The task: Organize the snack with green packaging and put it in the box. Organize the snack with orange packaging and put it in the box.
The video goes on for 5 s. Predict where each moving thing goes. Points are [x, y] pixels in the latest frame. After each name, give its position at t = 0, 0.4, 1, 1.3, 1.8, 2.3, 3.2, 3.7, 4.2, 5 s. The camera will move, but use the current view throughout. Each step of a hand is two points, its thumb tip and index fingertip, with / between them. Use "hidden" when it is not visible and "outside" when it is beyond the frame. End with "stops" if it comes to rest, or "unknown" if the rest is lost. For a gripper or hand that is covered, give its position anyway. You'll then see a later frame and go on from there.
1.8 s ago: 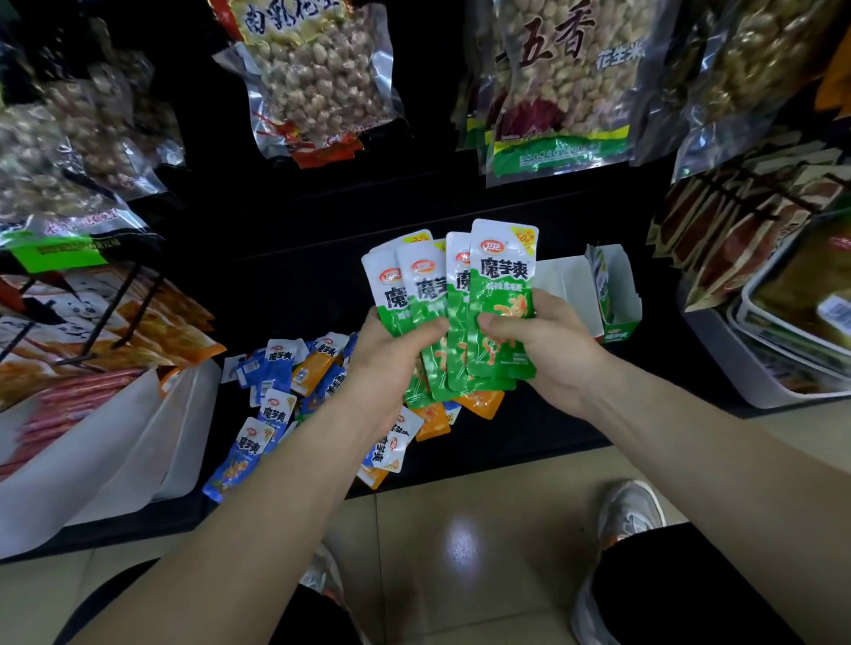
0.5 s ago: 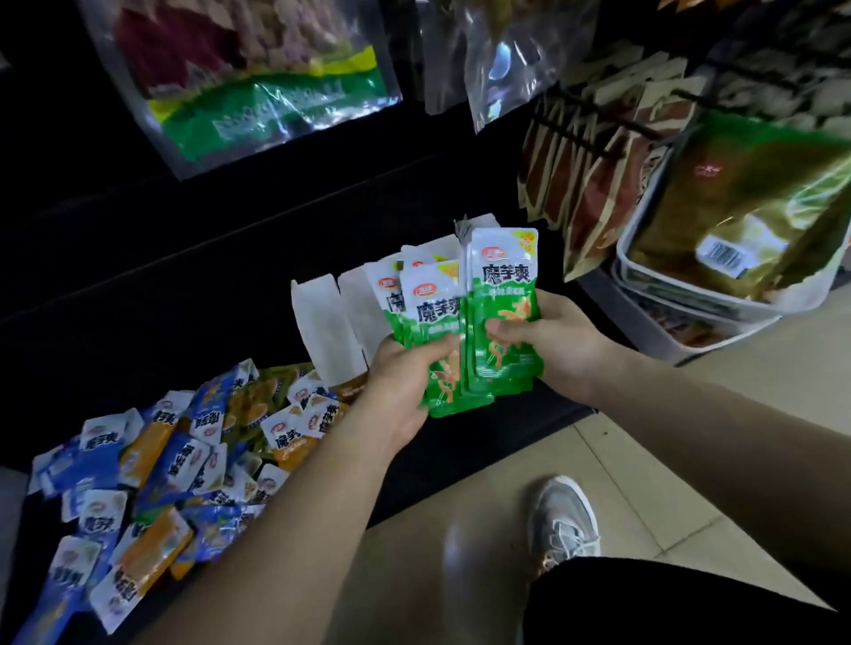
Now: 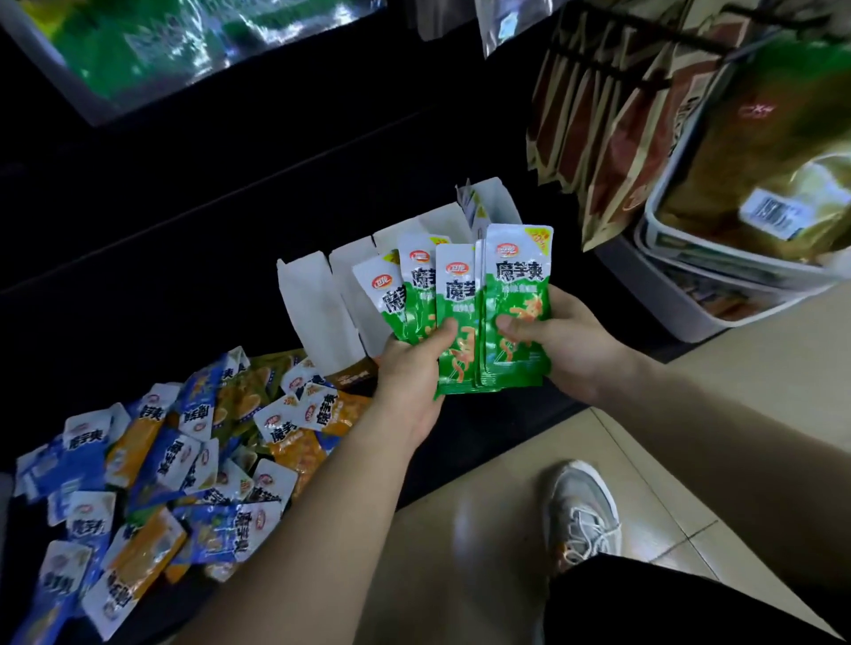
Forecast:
stack of green snack packets: [468, 310] [467, 317] [473, 319] [466, 325] [469, 316] [496, 302] [484, 208] [513, 235] [505, 243] [498, 234]
left hand: [462, 321]/[455, 319] [473, 335]/[461, 326] [459, 335]/[457, 320] [468, 334]/[459, 323] [451, 329]/[441, 316] [463, 279]/[469, 293] [498, 218]/[471, 203] [528, 252]/[489, 226] [498, 235]/[459, 179] [352, 346]/[327, 293]
right hand: [496, 327]/[495, 299] [495, 336]/[492, 309] [520, 332]/[520, 309] [498, 348]/[493, 323] [519, 333]/[509, 308] [494, 311]/[490, 297] [541, 282]/[535, 258] [537, 307]/[536, 265] [529, 310]/[535, 267] [445, 308]/[431, 254]

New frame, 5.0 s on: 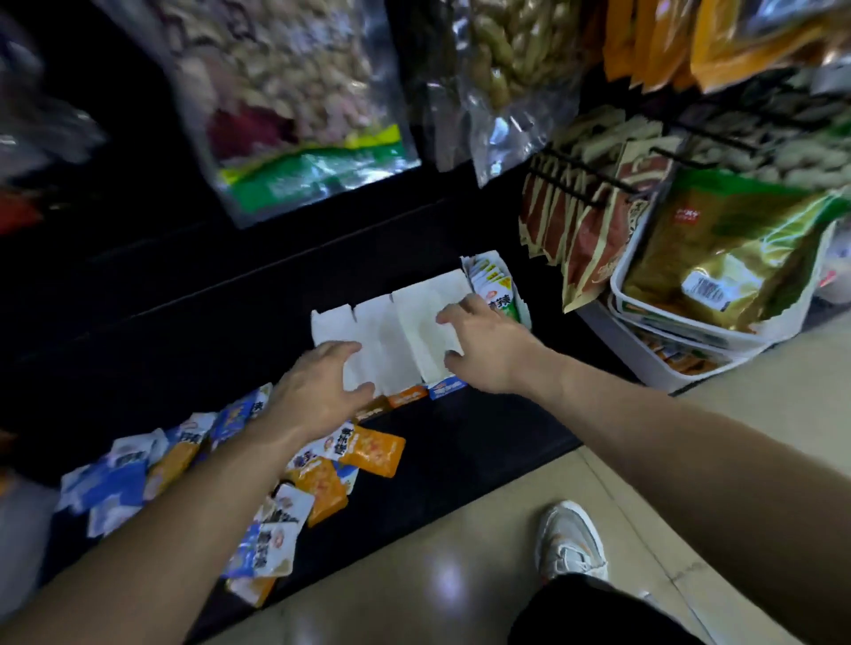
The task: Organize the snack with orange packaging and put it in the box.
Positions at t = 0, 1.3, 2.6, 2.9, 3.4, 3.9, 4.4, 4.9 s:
stack of orange snack packets: [316, 481] [312, 465] [100, 630] [139, 617] [132, 608] [131, 622] [123, 623] [143, 629]
orange snack packet: hidden hidden [266, 554] [263, 554] [217, 585] [164, 586] hidden hidden
orange snack packet: hidden hidden [165, 564] [165, 564] [165, 564] [182, 556] [196, 550] [244, 579]
stack of blue snack packets: hidden hidden [271, 485] [289, 494] stops
left hand: [374, 381]/[356, 339] [327, 474]/[297, 467] [123, 636]/[112, 607] [148, 628]/[146, 607] [141, 611]/[132, 588] [146, 607]/[146, 591] [141, 609]/[130, 596] [159, 624]/[148, 608]
right hand: [449, 353]/[440, 311] [363, 474]/[381, 467] [287, 526]/[284, 485] [274, 571]/[261, 512] [213, 572]/[221, 570] [159, 578]/[200, 511] [223, 579]/[223, 549] [257, 583]/[275, 523]

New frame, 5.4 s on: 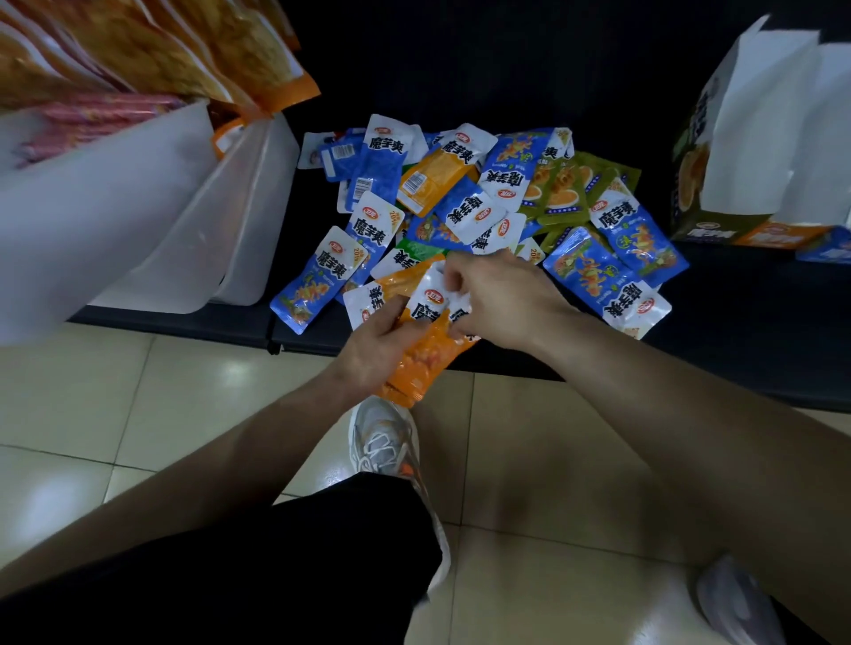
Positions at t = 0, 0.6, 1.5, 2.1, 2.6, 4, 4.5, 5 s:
stack of orange snack packets: [415, 346] [352, 326] hidden hidden hidden hidden hidden hidden
orange snack packet: [394, 287] [423, 323] outside hidden hidden outside outside hidden
left hand: [435, 321]/[432, 308] [353, 312]/[340, 307] [641, 16]/[600, 68] unknown
right hand: [446, 330]/[452, 289] [447, 341]/[441, 294] [822, 333]/[789, 191] unknown

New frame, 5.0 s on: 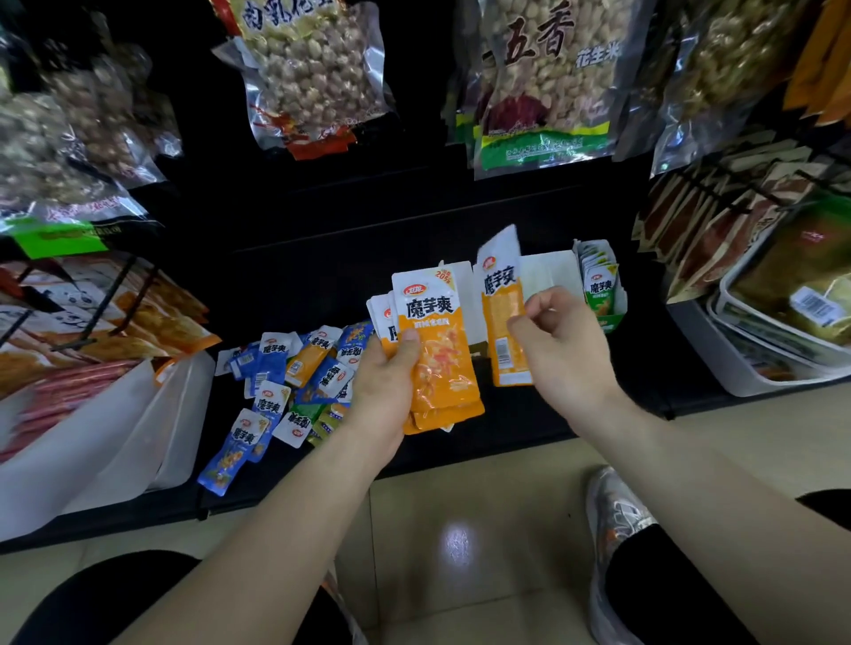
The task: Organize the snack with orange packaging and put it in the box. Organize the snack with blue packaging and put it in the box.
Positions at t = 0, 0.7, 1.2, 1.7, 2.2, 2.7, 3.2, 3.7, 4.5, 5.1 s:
stack of orange snack packets: [432, 351] [456, 348] [495, 347] [469, 381] [497, 280] [503, 293] [499, 292] stops
orange snack packet: [505, 309] [499, 335] [519, 337] hidden hidden hidden hidden hidden hidden hidden
stack of blue snack packets: hidden hidden hidden hidden [430, 411] [430, 411] [430, 411] [430, 411] [419, 416] [395, 422]
left hand: [410, 324]/[412, 326] [459, 343]/[432, 315] [481, 323]/[474, 318] [476, 376]/[464, 359] [502, 283]/[487, 268] [497, 300]/[487, 272] [483, 281]/[487, 256] [402, 356]/[397, 340] [409, 413]/[402, 413] [392, 429]/[382, 404]
right hand: [512, 316]/[524, 322] [476, 350]/[486, 339] [506, 350]/[510, 329] [483, 379]/[474, 364] [525, 336]/[519, 325] [515, 345]/[508, 329] [512, 347]/[508, 329] [475, 368]/[466, 357] [421, 410]/[421, 409] [452, 409]/[463, 398]

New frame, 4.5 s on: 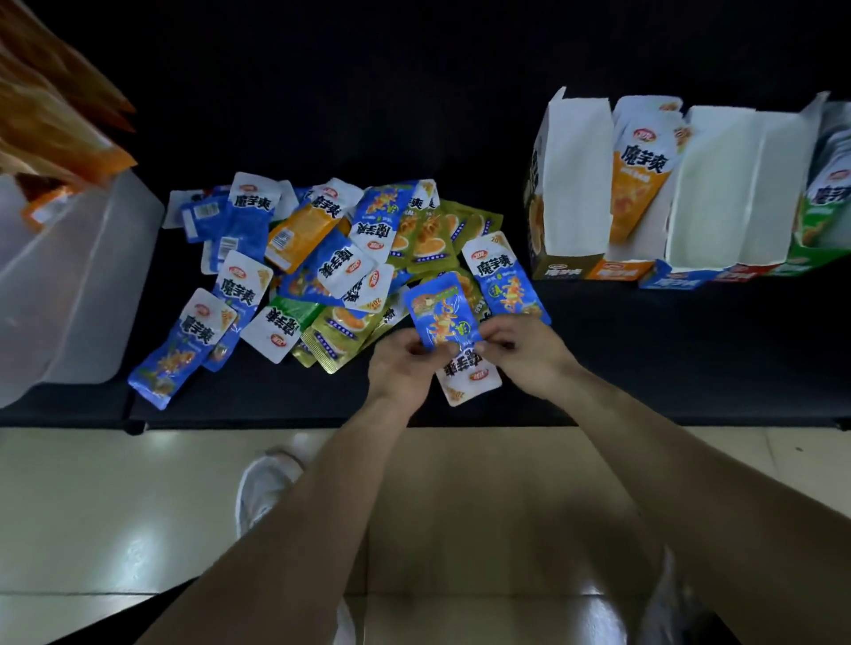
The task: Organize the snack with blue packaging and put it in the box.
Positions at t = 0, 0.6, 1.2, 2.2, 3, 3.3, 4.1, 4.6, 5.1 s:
stack of blue snack packets: [452, 336] [418, 339] [412, 336] [306, 332] [339, 338] [362, 332] [381, 341] [395, 348] [397, 350]
blue snack packet: [504, 279] [497, 290] [500, 318] hidden hidden hidden hidden hidden hidden
blue snack packet: [332, 269] [332, 269] [332, 269] [336, 270] [427, 281] [481, 271] [461, 313] [495, 337] hidden
blue snack packet: hidden hidden hidden hidden [381, 338] [426, 358] [426, 358] [426, 358] [441, 360]
left hand: [453, 346]/[441, 342] [424, 366]/[412, 324] [411, 338]/[398, 326] [287, 316]/[271, 306] [322, 322]/[308, 307] [346, 313]/[342, 308] [365, 321]/[355, 310] [383, 334]/[372, 316] [388, 338]/[380, 320]
right hand: [473, 346]/[474, 344] [518, 350]/[536, 336] [510, 349]/[539, 312] [353, 327]/[344, 283] [439, 328]/[452, 305] [508, 291]/[509, 280] [431, 320]/[452, 281] [485, 320]/[493, 314] [444, 332]/[468, 322]

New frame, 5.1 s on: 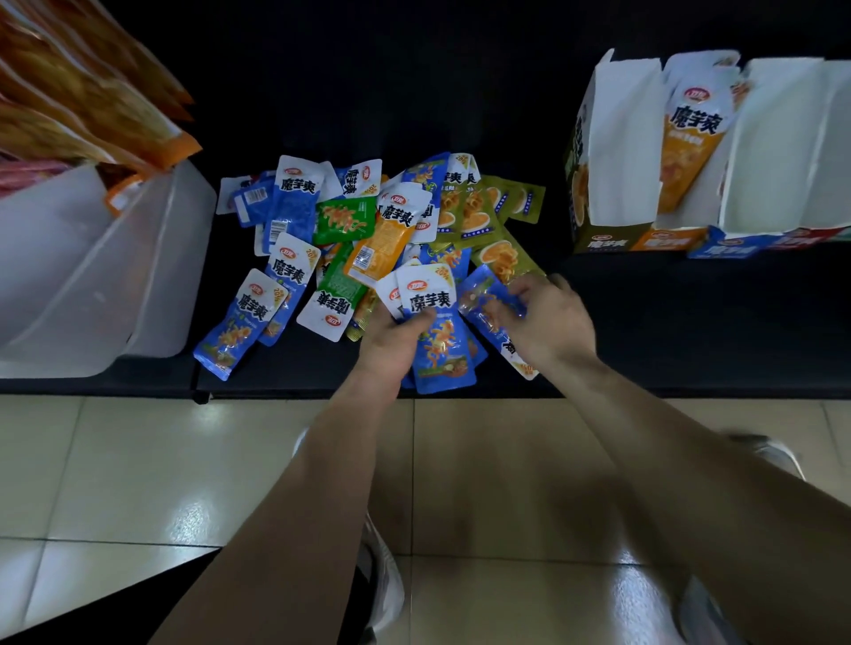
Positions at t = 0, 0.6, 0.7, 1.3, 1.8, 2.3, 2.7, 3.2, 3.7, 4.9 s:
stack of blue snack packets: [435, 327] [412, 324] [425, 329] [445, 340] [389, 312] [382, 307] [407, 314] [432, 321] [464, 305] [476, 309]
blue snack packet: [497, 318] [504, 359] [503, 354] [453, 332] hidden hidden hidden hidden hidden hidden
blue snack packet: [445, 259] [445, 259] [445, 259] [445, 259] [445, 259] [467, 293] [489, 293] [477, 296] [506, 298] [501, 309]
left hand: [431, 311]/[423, 294] [415, 309]/[402, 280] [429, 313]/[422, 282] [454, 322]/[435, 285] [380, 309]/[364, 288] [375, 302]/[356, 281] [403, 312]/[389, 298] [436, 315]/[427, 298] [439, 314]/[434, 293] [441, 305]/[441, 294]
right hand: [486, 304]/[509, 294] [527, 340]/[510, 329] [511, 334]/[500, 319] [434, 293]/[455, 284] [471, 327]/[472, 309] [472, 327]/[488, 311] [491, 309]/[512, 316] [487, 301]/[490, 298] [499, 307]/[498, 295] [482, 318]/[486, 287]

